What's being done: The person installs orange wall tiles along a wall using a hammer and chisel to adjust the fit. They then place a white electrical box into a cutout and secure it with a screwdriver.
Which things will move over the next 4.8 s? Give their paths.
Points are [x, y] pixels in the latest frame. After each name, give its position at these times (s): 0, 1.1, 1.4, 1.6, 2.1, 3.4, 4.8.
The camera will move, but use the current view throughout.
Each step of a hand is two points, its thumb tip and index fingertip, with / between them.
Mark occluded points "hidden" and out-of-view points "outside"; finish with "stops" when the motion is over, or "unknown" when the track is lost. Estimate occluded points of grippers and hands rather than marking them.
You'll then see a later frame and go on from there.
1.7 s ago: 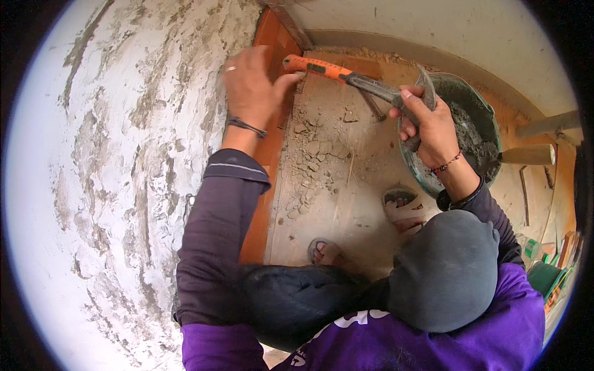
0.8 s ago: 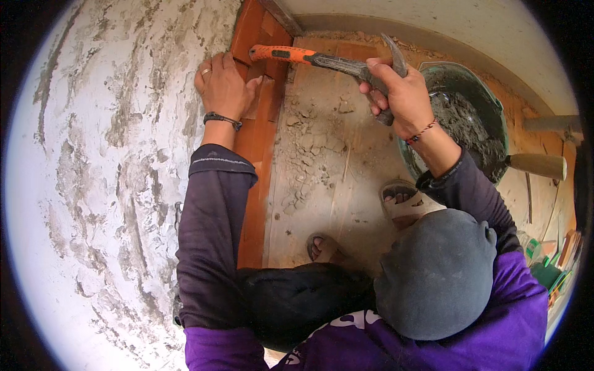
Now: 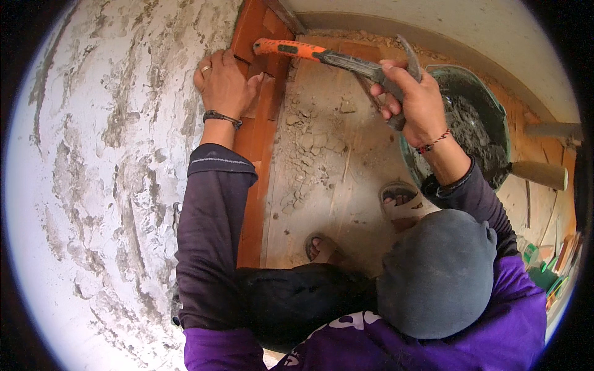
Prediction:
claw hammer with orange handle: [345, 61] [338, 59] [337, 58] [337, 61] [343, 51] [334, 53] [335, 58]
left hand: [258, 75]/[228, 50] [255, 76]/[227, 51] [254, 77]/[227, 52] [256, 76]/[229, 51] [255, 76]/[226, 52] [252, 72]/[225, 47] [275, 95]/[263, 67]
right hand: [388, 64]/[382, 67] [381, 59]/[373, 60] [379, 58]/[374, 62] [380, 64]/[373, 64] [388, 53]/[382, 55] [380, 49]/[373, 49] [382, 62]/[375, 60]

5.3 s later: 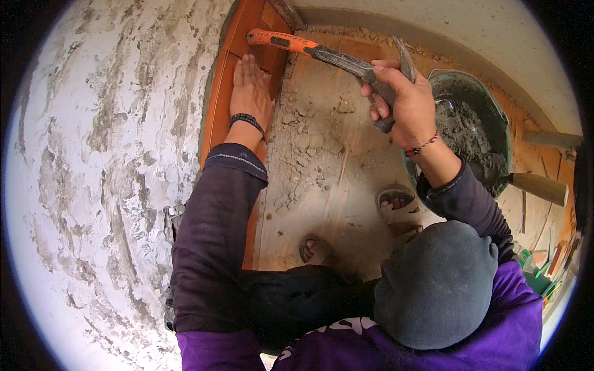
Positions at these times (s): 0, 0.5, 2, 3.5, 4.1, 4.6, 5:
left hand: [270, 98]/[261, 67] [238, 78]/[220, 53] [247, 73]/[224, 41] [247, 71]/[213, 39] stops

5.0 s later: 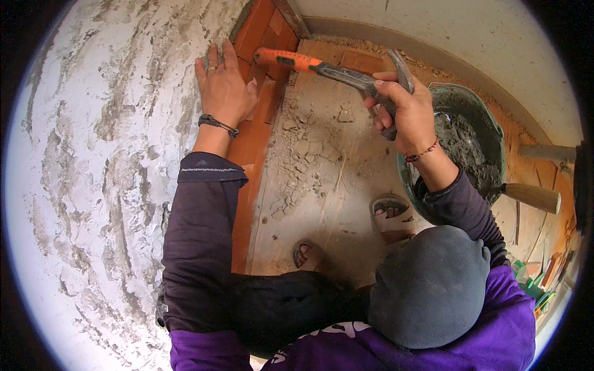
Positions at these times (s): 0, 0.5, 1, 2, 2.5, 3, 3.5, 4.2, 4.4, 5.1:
claw hammer with orange handle: [338, 73] [338, 73] [328, 76] [303, 171] [297, 178] stops
left hand: [252, 78]/[226, 41] [252, 78]/[219, 43] [258, 78]/[225, 43] [309, 244]/[312, 238] [332, 249]/[327, 243] [332, 252]/[325, 242] stops
right hand: [381, 82]/[376, 78] [381, 82]/[378, 78] [382, 83]/[378, 77] [319, 130]/[324, 116] [270, 9]/outside [268, 19]/outside [257, 46]/[261, 12] [211, 83]/[218, 82] [281, 59]/[274, 45] [256, 76]/[248, 44]

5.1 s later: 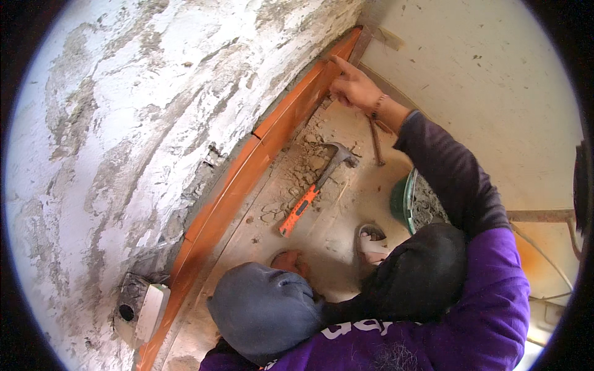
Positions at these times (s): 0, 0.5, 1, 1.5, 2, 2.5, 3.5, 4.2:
left hand: [305, 264]/[298, 254] [307, 264]/[300, 253] [305, 266]/[300, 255] [302, 263]/[296, 254] [295, 273]/[293, 266] [260, 290]/[260, 287] outside outside/[291, 359]
right hand: [335, 87]/[334, 59] [300, 109]/[312, 75] [275, 157]/[280, 111] [421, 129]/[396, 94] [440, 178]/[437, 153] [291, 65]/[316, 27] [285, 124]/[293, 110] [416, 337]/[411, 336]

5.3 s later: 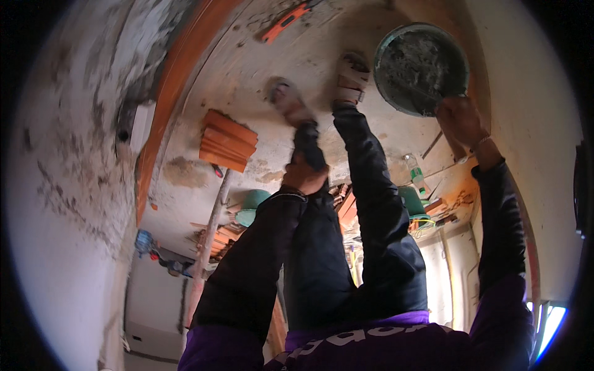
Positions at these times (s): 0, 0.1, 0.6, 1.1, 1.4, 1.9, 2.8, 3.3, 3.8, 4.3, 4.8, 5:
green bucket of mortar: [421, 70] [411, 68] [278, 107] [253, 131] [251, 124] stops
trowel with wooden handle: [447, 130] [433, 135] [370, 140] [312, 147] [283, 152] stops
left hand: [328, 171]/[298, 155] [343, 180]/[318, 164] [364, 192]/[341, 176] [360, 188]/[343, 178] [371, 157]/[360, 147] outside unknown
right hand: [440, 108]/[444, 109] [423, 116]/[428, 116] [303, 160]/[307, 156] [278, 159]/[279, 154] [431, 113]/[433, 103] outside unknown

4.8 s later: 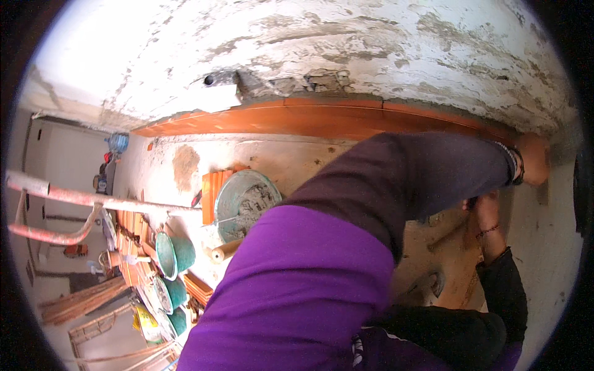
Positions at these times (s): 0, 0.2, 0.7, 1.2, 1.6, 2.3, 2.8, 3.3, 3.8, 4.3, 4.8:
electrical outlet box with white faceplate: [221, 93] [221, 93] [221, 93] [221, 93] [221, 93] [238, 81] [228, 89] [230, 86] stops
square white junction box: hidden hidden [195, 103] [195, 103] [195, 103] [201, 99] [216, 86] [206, 94] [202, 95] [209, 89] [205, 95]
left hand: [541, 168]/[539, 160] [525, 213]/[524, 201] [313, 287]/[322, 252] [193, 122]/[201, 127] [209, 151]/[220, 158] [187, 93]/[214, 106] [204, 76]/[217, 92] [201, 82]/[212, 101] [201, 83]/[215, 101] [204, 80]/[220, 94] [198, 84]/[216, 96]
right hand: [477, 181]/[469, 188] [438, 182]/[436, 184] [460, 297]/[412, 307] [408, 298]/[370, 300] [299, 227]/[306, 222] [220, 84]/[243, 49] [205, 83]/[226, 58] [215, 87]/[234, 58] [214, 81]/[237, 51] [189, 20]/[163, 3] [189, 32]/[161, 13]

